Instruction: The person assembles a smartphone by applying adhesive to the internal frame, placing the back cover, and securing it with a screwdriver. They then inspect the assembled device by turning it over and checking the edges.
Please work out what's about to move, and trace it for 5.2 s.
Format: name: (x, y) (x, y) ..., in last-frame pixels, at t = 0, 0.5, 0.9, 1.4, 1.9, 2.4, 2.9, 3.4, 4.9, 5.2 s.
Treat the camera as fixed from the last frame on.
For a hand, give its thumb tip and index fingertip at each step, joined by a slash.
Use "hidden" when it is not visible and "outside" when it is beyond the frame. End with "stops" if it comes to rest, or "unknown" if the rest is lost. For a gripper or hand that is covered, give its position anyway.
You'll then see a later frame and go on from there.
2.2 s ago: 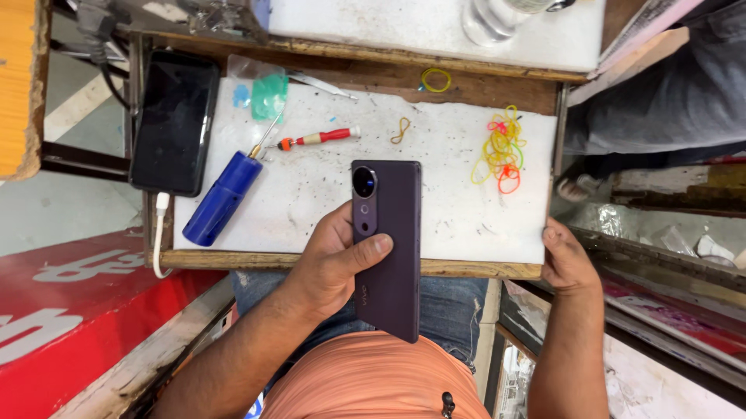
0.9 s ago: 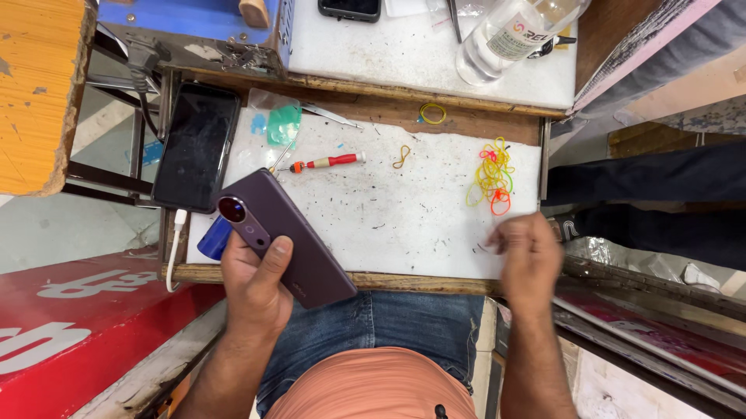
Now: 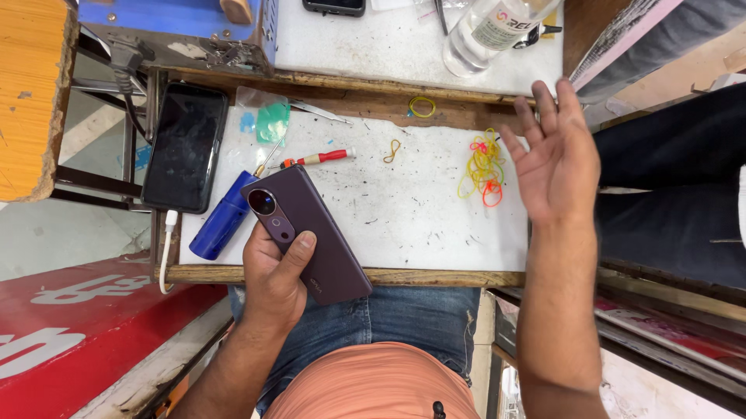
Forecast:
purple smartphone: (307, 235) (341, 234) (368, 251) (325, 219) (338, 217) (341, 214) (348, 222) (342, 222) (365, 212) (386, 214)
left hand: (309, 236)/(305, 209) (343, 234)/(339, 212) (373, 255)/(374, 233) (329, 220)/(326, 199) (340, 214)/(339, 194) (344, 211)/(342, 192) (339, 226)/(343, 195) (367, 240)/(363, 220) (382, 239)/(373, 222) (389, 244)/(383, 222)
right hand: (568, 115)/(562, 80) (391, 266)/(395, 239) (397, 226)/(390, 186) (418, 269)/(408, 258) (440, 250)/(435, 252) (409, 269)/(412, 247) (400, 265)/(401, 243) (403, 263)/(398, 245) (462, 250)/(444, 269) (416, 257)/(420, 216)

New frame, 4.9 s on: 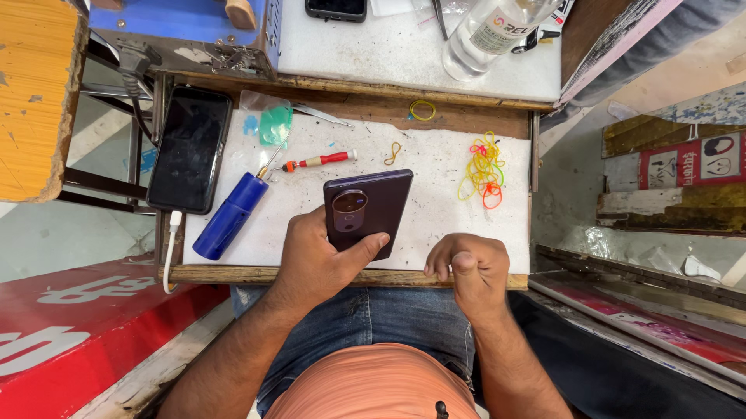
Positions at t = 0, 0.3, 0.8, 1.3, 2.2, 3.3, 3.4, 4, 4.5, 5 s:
purple smartphone: (366, 213) (386, 215) (421, 205) (431, 215) (426, 236) (424, 274) (426, 272) (422, 272) (407, 291) (405, 285)
left hand: (382, 240)/(374, 223) (389, 245)/(384, 223) (399, 253)/(390, 237) (407, 246)/(399, 222) (409, 259)/(403, 238) (376, 194)/(374, 202) (367, 217)/(366, 225) (372, 249)/(371, 258) (413, 216)/(421, 211) (379, 179)/(383, 191)
right hand: (462, 251)/(444, 270) (416, 258)/(420, 218) (436, 218)/(427, 196) (432, 229)/(429, 209) (427, 248)/(436, 220) (431, 273)/(420, 241) (433, 272)/(421, 240) (430, 270)/(421, 240) (422, 289)/(395, 258) (416, 286)/(400, 253)

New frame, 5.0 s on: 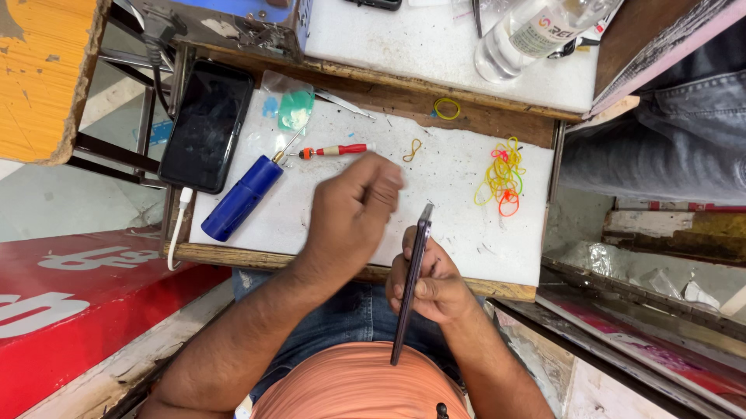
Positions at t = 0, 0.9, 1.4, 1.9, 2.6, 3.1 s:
purple smartphone: (411, 285) (414, 275) (417, 266) (425, 241) (365, 215) (313, 201)
left hand: (399, 175)/(400, 187) (414, 246)/(409, 222) (412, 210)/(393, 223) (382, 252)/(379, 218) (377, 224)/(369, 197) (333, 215)/(319, 186)
right hand: (423, 287)/(409, 252) (422, 277)/(408, 225) (420, 265)/(412, 217) (420, 250)/(424, 207) (404, 256)/(399, 242) (514, 229)/(522, 233)

